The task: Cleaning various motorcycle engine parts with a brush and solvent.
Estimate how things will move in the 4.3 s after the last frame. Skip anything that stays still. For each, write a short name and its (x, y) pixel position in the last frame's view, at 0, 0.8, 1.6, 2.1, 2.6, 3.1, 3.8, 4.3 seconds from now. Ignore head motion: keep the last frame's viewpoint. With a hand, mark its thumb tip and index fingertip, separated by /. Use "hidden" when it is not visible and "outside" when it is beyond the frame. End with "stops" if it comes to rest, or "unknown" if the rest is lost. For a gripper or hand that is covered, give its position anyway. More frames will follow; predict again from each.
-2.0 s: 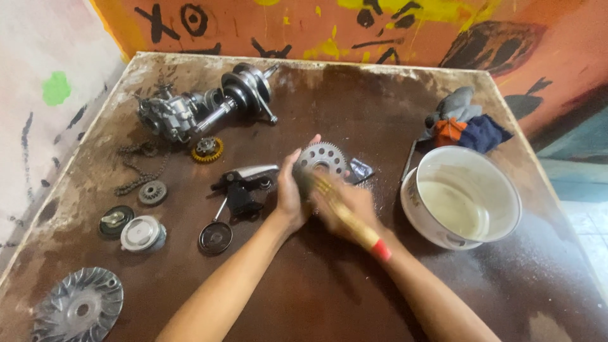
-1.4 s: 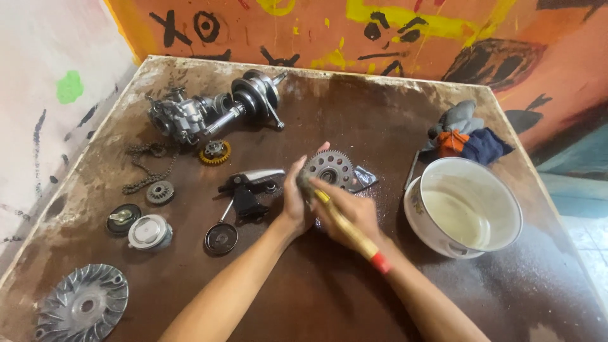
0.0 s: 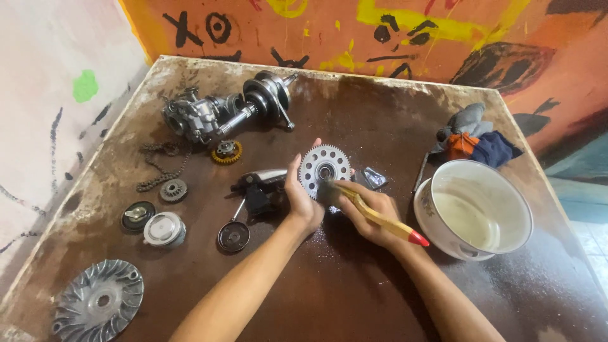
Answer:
wooden paintbrush with red tip: (372, 214) (372, 212) (385, 195) (381, 203) (369, 219) (381, 201) (372, 214) (376, 205)

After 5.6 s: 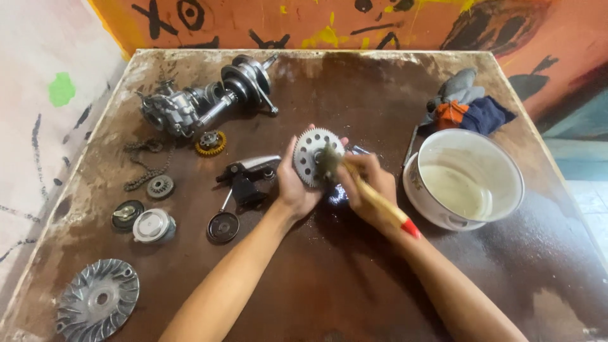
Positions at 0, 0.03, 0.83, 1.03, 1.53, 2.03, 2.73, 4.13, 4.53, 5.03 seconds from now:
large steel gear with holes: (317, 158) (316, 157) (324, 147) (322, 148) (320, 156) (326, 159) (326, 158) (328, 162) (337, 155) (328, 165)
wooden paintbrush with red tip: (367, 191) (368, 189) (385, 199) (383, 197) (433, 173) (458, 176) (381, 174) (371, 188) (362, 191) (367, 184)
left hand: (289, 140)/(323, 127) (286, 138)/(324, 125) (295, 138)/(325, 141) (282, 135)/(323, 130) (275, 139)/(312, 121) (281, 139)/(321, 124) (286, 141)/(316, 122) (297, 141)/(328, 128) (303, 141)/(334, 128) (305, 142)/(333, 129)
right hand: (334, 175)/(343, 164) (335, 175)/(344, 164) (357, 169)/(365, 161) (358, 163)/(365, 157) (393, 162)/(404, 155) (457, 187)/(470, 188) (352, 154)/(358, 146) (348, 157)/(353, 147) (334, 166)/(340, 154) (340, 164)/(343, 155)

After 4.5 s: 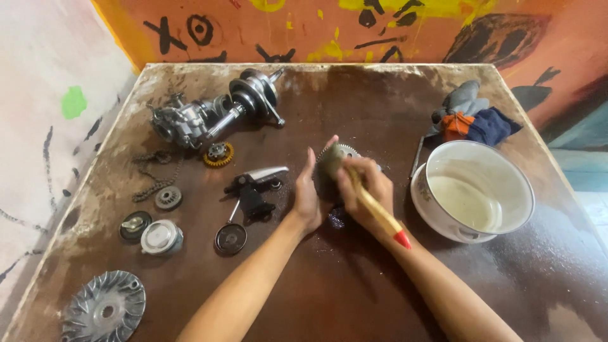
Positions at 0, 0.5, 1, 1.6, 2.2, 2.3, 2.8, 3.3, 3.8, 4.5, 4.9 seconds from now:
large steel gear with holes: (340, 163) (331, 173) (328, 169) (321, 164) (322, 166) (322, 164) (329, 170) (328, 164) (327, 166) (330, 169) (325, 171)
wooden paintbrush with red tip: (366, 199) (370, 191) (370, 197) (363, 213) (372, 217) (376, 203) (371, 199) (369, 199) (379, 189) (385, 185) (370, 200)
left hand: (306, 150)/(337, 136) (309, 151)/(336, 137) (301, 148)/(328, 133) (288, 150)/(312, 133) (289, 149)/(317, 134) (289, 148)/(315, 133) (302, 150)/(330, 139) (299, 148)/(321, 134) (297, 148)/(321, 135) stops
right hand: (337, 174)/(343, 162) (343, 172)/(346, 163) (340, 178)/(342, 172) (338, 187)/(339, 184) (349, 179)/(352, 179) (348, 176)/(349, 177) (342, 179)/(342, 178) (341, 185)/(338, 174) (350, 168)/(350, 154) (354, 170)/(355, 161) (352, 174)/(351, 166)

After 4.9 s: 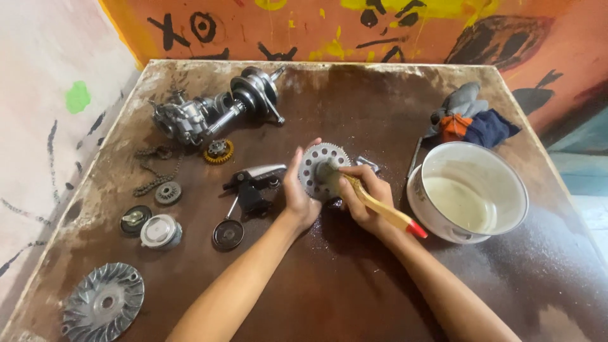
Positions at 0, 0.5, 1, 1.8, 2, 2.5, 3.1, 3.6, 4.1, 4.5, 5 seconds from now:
large steel gear with holes: (324, 171) (323, 169) (320, 168) (321, 169) (320, 165) (318, 163) (325, 165) (320, 166) (325, 168) (330, 168) (337, 162)
wooden paintbrush with red tip: (369, 200) (376, 200) (370, 208) (374, 210) (376, 207) (369, 203) (360, 216) (370, 212) (369, 213) (382, 185) (365, 196)
left hand: (296, 151)/(321, 139) (291, 150)/(317, 137) (289, 150)/(312, 134) (289, 151)/(314, 135) (286, 148)/(313, 132) (285, 149)/(308, 132) (289, 147)/(317, 136) (281, 150)/(313, 136) (289, 151)/(324, 142) (296, 148)/(326, 138) (304, 147)/(336, 138)
right hand: (351, 174)/(350, 166) (354, 170)/(355, 163) (348, 181)/(348, 175) (352, 175)/(352, 169) (349, 178)/(349, 168) (340, 183)/(341, 174) (338, 186)/(338, 184) (348, 176)/(350, 173) (350, 173)/(352, 168) (352, 164)/(353, 159) (332, 180)/(339, 165)

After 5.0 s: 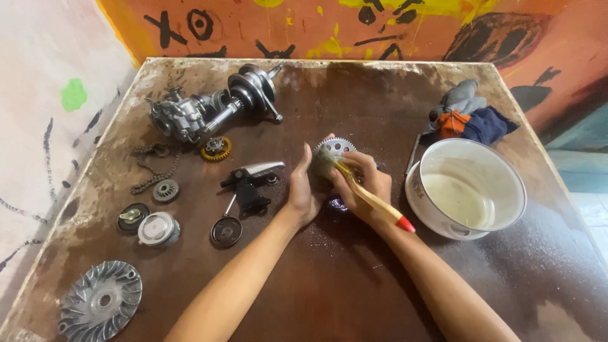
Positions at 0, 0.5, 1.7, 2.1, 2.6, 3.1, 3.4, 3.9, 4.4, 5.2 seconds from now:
large steel gear with holes: (334, 160) (330, 159) (317, 160) (321, 164) (334, 166) (328, 165) (307, 163) (175, 184) (74, 244) (97, 250)
wooden paintbrush with red tip: (362, 193) (365, 193) (370, 201) (368, 199) (361, 203) (356, 208) (406, 177) (226, 144) (98, 197) (139, 178)
left hand: (301, 144)/(333, 135) (298, 145)/(326, 134) (281, 147)/(306, 131) (287, 145)/(317, 132) (304, 147)/(332, 138) (297, 150)/(319, 137) (272, 150)/(295, 135) (137, 173)/(165, 166) (49, 241)/(59, 243) (79, 243)/(71, 239)
right hand: (329, 177)/(335, 162) (337, 175)/(343, 166) (347, 172)/(348, 167) (351, 166)/(356, 159) (341, 171)/(345, 162) (333, 179)/(335, 171) (380, 157)/(379, 160) (206, 161)/(205, 149) (94, 216)/(95, 215) (149, 187)/(144, 178)

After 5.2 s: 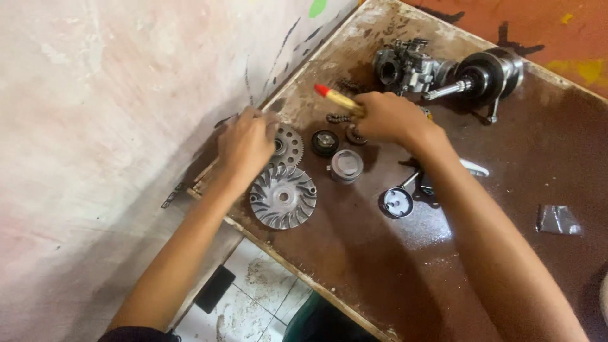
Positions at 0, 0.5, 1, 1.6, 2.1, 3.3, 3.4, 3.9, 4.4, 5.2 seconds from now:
large steel gear with holes: (280, 147) (294, 147) stops
wooden paintbrush with red tip: (353, 107) (496, 188) outside outside outside outside (598, 296) (601, 291) (601, 289) (598, 298)
silver piston: (346, 166) (374, 173) (552, 241) (554, 226) (538, 227) (539, 213) (538, 213) (539, 203) (552, 212) (558, 215)
left hand: (271, 133)/(267, 125) (386, 188)/(379, 153) (572, 212)/(575, 253) (557, 191)/(574, 224) (549, 193)/(557, 215) (531, 179)/(550, 204) (532, 178)/(550, 203) (532, 172)/(529, 205) (561, 186)/(537, 191) (578, 203)/(565, 189)
right hand: (360, 122)/(353, 110) (466, 179)/(457, 187) outside outside (606, 238)/(606, 229) outside (562, 248)/(568, 242) (576, 244)/(581, 239) (580, 242)/(589, 236) (582, 250)/(592, 243)

